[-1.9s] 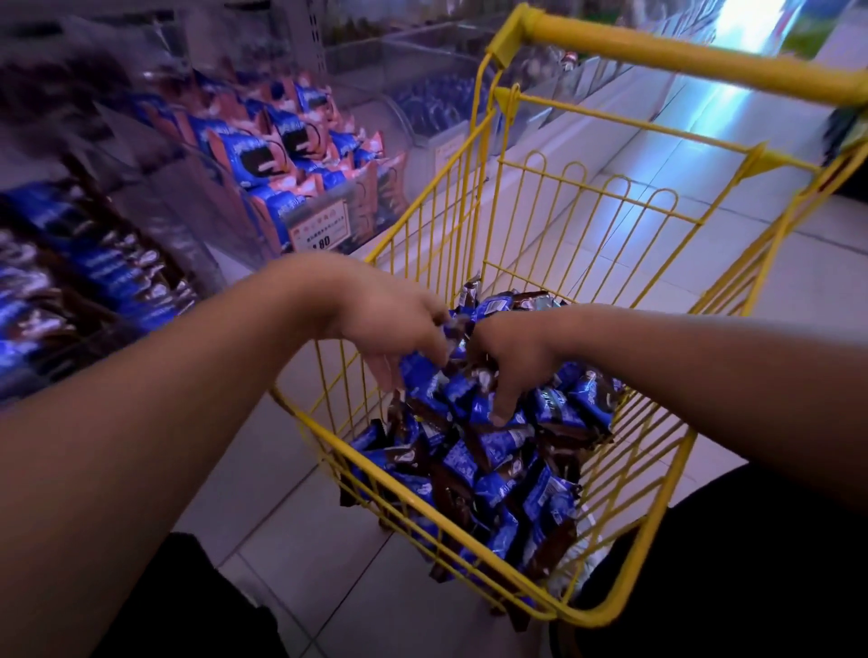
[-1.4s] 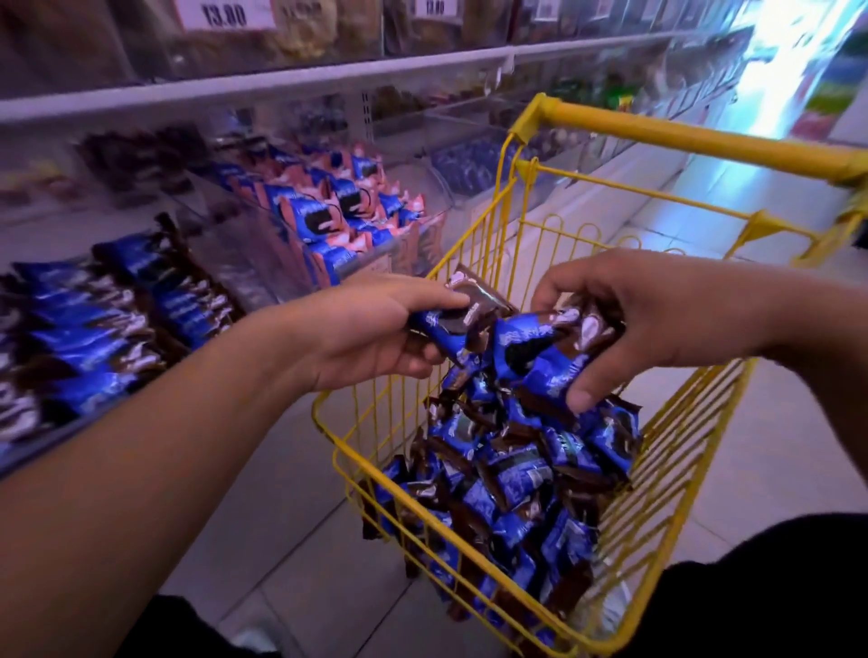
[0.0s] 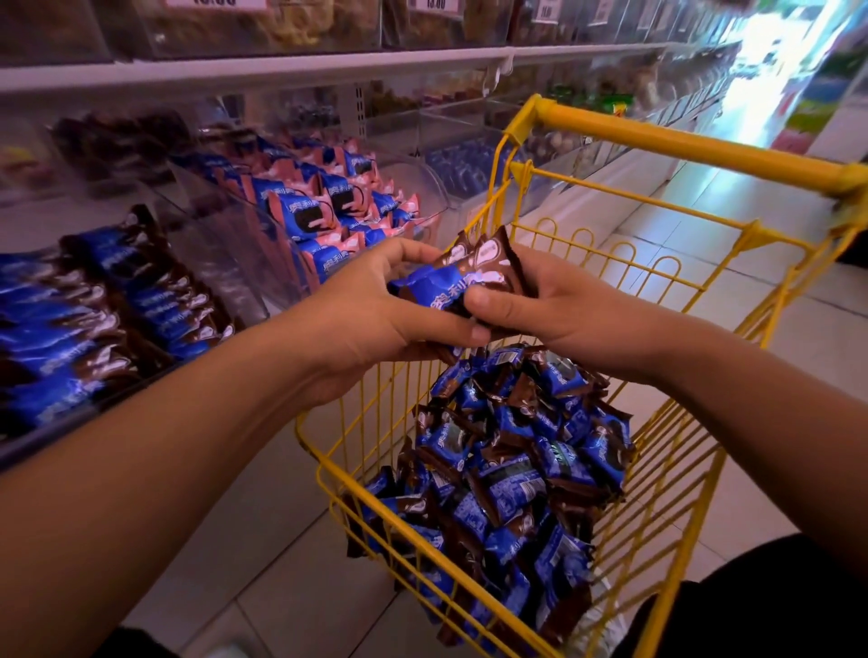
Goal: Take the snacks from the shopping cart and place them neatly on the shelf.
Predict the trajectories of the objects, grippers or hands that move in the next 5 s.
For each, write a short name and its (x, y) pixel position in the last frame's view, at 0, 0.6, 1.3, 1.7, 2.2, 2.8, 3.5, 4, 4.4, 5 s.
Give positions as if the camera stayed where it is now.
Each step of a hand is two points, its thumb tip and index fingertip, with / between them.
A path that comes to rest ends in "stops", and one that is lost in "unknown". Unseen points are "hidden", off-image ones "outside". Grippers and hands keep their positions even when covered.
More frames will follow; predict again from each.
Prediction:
bunch of blue-brown snack packets: (461, 281) (332, 274) (115, 256) (135, 264) hidden hidden hidden hidden hidden hidden
bunch of blue-brown snack packets: hidden hidden hidden hidden hidden hidden (502, 416) (514, 345) (483, 324) (469, 294)
left hand: (480, 351)/(459, 263) (306, 377)/(304, 245) (90, 316)/(53, 290) (95, 323)/(57, 292) (280, 272)/(259, 291) (413, 511)/(426, 471) (493, 417)/(488, 406) (469, 308)/(465, 313) (454, 258)/(496, 293) (457, 259)/(481, 280)
right hand: (466, 300)/(447, 272) (331, 358)/(311, 247) (148, 292)/(122, 240) (166, 304)/(115, 236) (301, 277)/(306, 255) (597, 407)/(565, 346) (530, 433)/(511, 386) (536, 328)/(546, 327) (472, 287)/(480, 315) (504, 270)/(479, 263)

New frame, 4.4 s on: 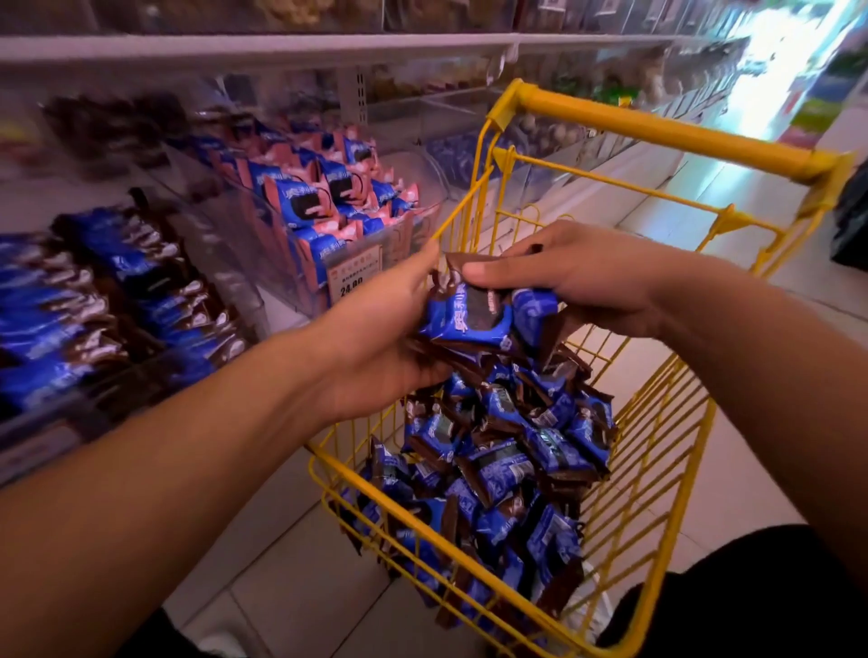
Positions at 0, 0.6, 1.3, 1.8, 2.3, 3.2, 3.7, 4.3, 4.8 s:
bunch of blue-brown snack packets: (481, 315) (467, 283) (447, 294) (396, 267) (130, 219) (151, 272) hidden hidden hidden
left hand: (453, 247)/(495, 283) (456, 247)/(480, 270) (456, 375)/(422, 268) (380, 320)/(367, 249) (17, 224)/(2, 181) (101, 310)/(78, 287) (461, 382)/(415, 361) (507, 490)/(476, 462) (476, 416)/(480, 395)
right hand: (470, 276)/(478, 305) (504, 259)/(479, 252) (477, 342)/(435, 248) (412, 322)/(376, 232) (148, 266)/(134, 207) (173, 318)/(99, 232) (558, 430)/(552, 383) (565, 484)/(555, 432) (563, 439)/(566, 425)

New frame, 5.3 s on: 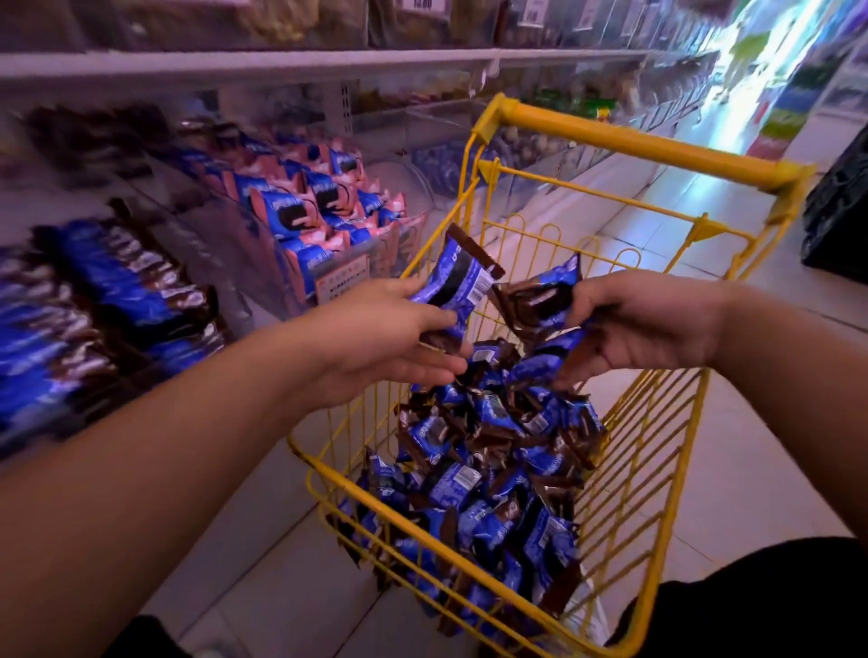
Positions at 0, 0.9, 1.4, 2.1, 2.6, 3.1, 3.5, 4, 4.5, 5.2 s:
bunch of blue-brown snack packets: (499, 298) (528, 316) (502, 314) (459, 300) (448, 287) (483, 290) (478, 290) (462, 308) (429, 316) (188, 221)
left hand: (456, 316)/(465, 306) (529, 375)/(484, 317) (457, 302)/(467, 307) (473, 284)/(457, 258) (476, 286)/(464, 261) (475, 300)/(492, 289) (445, 301)/(467, 284) (490, 349)/(477, 294) (452, 396)/(414, 278) (226, 268)/(210, 202)
right hand: (568, 331)/(519, 333) (550, 303)/(535, 313) (567, 299)/(545, 309) (505, 293)/(490, 309) (496, 330)/(482, 331) (524, 265)/(495, 275) (545, 303)/(507, 292) (494, 324)/(474, 251) (446, 353)/(416, 291) (237, 275)/(228, 170)

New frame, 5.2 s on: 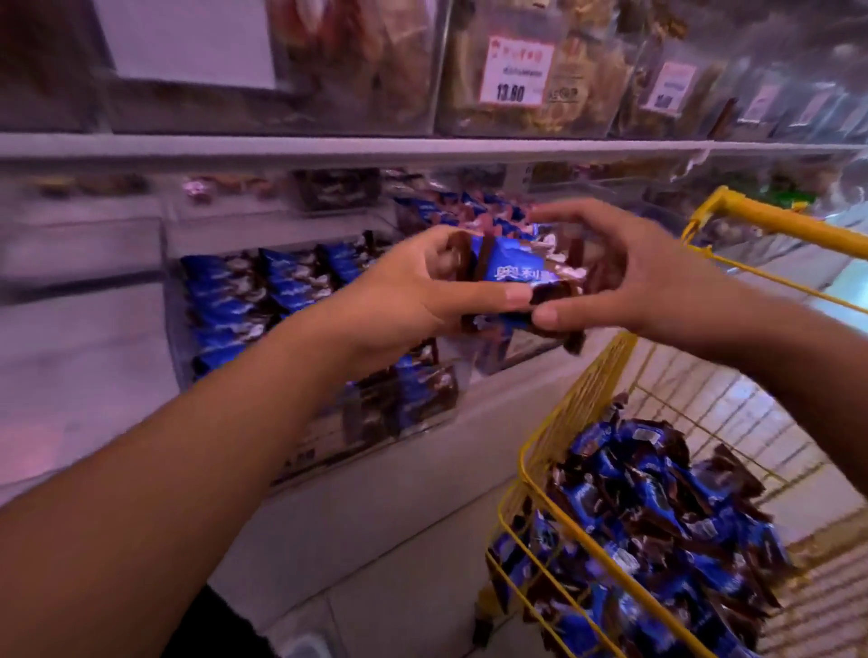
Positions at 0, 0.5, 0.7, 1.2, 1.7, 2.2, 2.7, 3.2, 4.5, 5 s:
clear bin with rows of blue-brown snacks: (305, 332) (305, 332) (305, 332) (305, 332) (305, 332) (305, 332) (305, 332) (311, 342) (341, 318) (341, 318)
clear plastic bin with price tag: (75, 360) (75, 360) (75, 360) (75, 360) (75, 360) (75, 360) (75, 360) (75, 360) (98, 390) (124, 433)
bunch of blue-brown snack packets: (522, 278) (390, 283) (409, 295) (404, 339) (396, 346) (396, 346) (396, 346) hidden hidden hidden
left hand: (528, 317)/(504, 259) (402, 290)/(384, 254) (357, 223)/(359, 248) (388, 325)/(382, 317) (378, 334)/(361, 286) (373, 335)/(358, 288) (368, 332)/(348, 337) (268, 426)/(256, 410) outside (42, 603)/(6, 603)
right hand: (549, 327)/(525, 237) (395, 325)/(391, 284) (427, 330)/(409, 277) (419, 368)/(380, 329) (411, 357)/(366, 313) (408, 400)/(380, 304) (393, 399)/(403, 294) (404, 389)/(384, 336) (101, 504)/(88, 443) (177, 543)/(181, 536)

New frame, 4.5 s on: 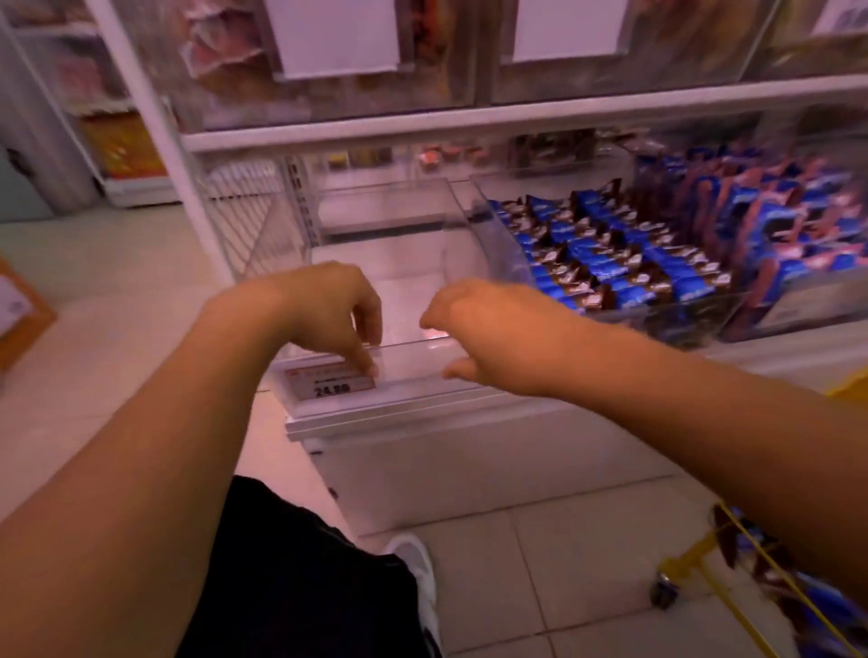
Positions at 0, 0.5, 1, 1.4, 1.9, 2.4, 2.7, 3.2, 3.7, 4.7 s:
yellow shopping cart: (800, 570) (800, 570) outside outside (830, 488) stops
clear plastic bin with price tag: (393, 305) (411, 337) (412, 325) stops
bunch of blue-brown snack packets: hidden hidden hidden hidden hidden hidden hidden (737, 483) outside (798, 280)
left hand: (375, 376)/(366, 348) (423, 416)/(415, 407) (801, 428)/(790, 413) (809, 451)/(767, 452) (677, 456)/(676, 462) (639, 524)/(636, 477) (646, 500)/(630, 490) (674, 500)/(672, 477) (822, 259)/(852, 318) (750, 246)/(769, 264)
right hand: (444, 369)/(432, 329) (499, 402)/(506, 398) (841, 448)/outside (810, 486)/(842, 559) (747, 447)/(747, 441) (785, 538)/(786, 428) (802, 542)/(759, 443) (813, 536)/(781, 503) outside (847, 256)/(814, 274)

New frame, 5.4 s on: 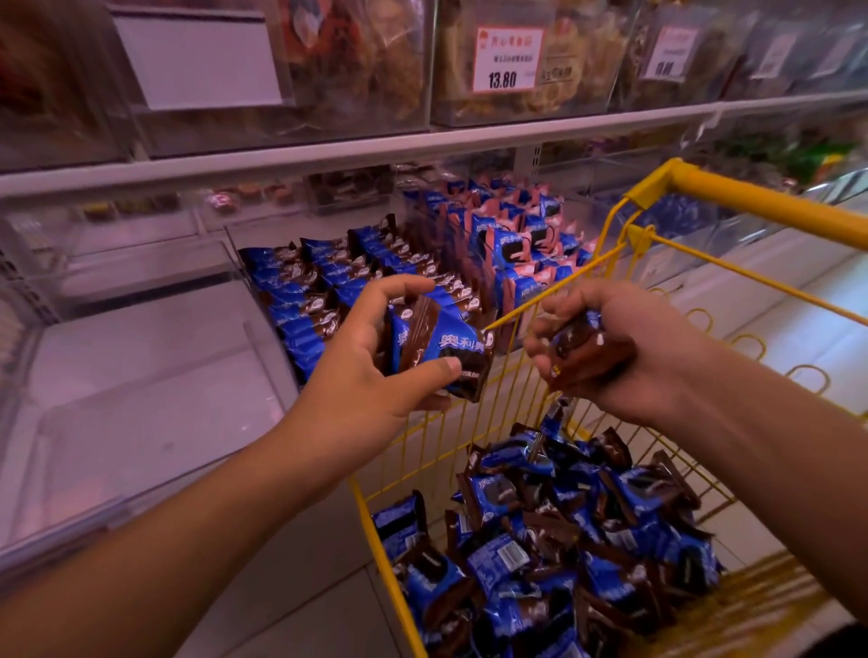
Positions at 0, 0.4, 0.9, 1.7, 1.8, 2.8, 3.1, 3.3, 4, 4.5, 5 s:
bunch of blue-brown snack packets: (468, 346) (474, 358) (457, 328) (442, 324) (435, 325) (180, 349) (135, 381) (147, 382) (94, 385) (94, 385) hidden
left hand: (455, 358)/(441, 287) (467, 370)/(460, 338) (446, 341)/(440, 299) (402, 371)/(379, 262) (389, 370)/(377, 269) outside outside outside (227, 426)/(215, 436) (516, 508)/(521, 436) (497, 506)/(492, 490)
right hand: (543, 311)/(542, 310) (555, 354)/(480, 301) (487, 344)/(498, 300) (475, 335)/(456, 301) (457, 342)/(444, 304) (49, 372)/(85, 357) (29, 444)/(77, 389) (61, 436)/(104, 388) (284, 350)/(348, 367) (625, 600)/(606, 527) (663, 537)/(623, 474)

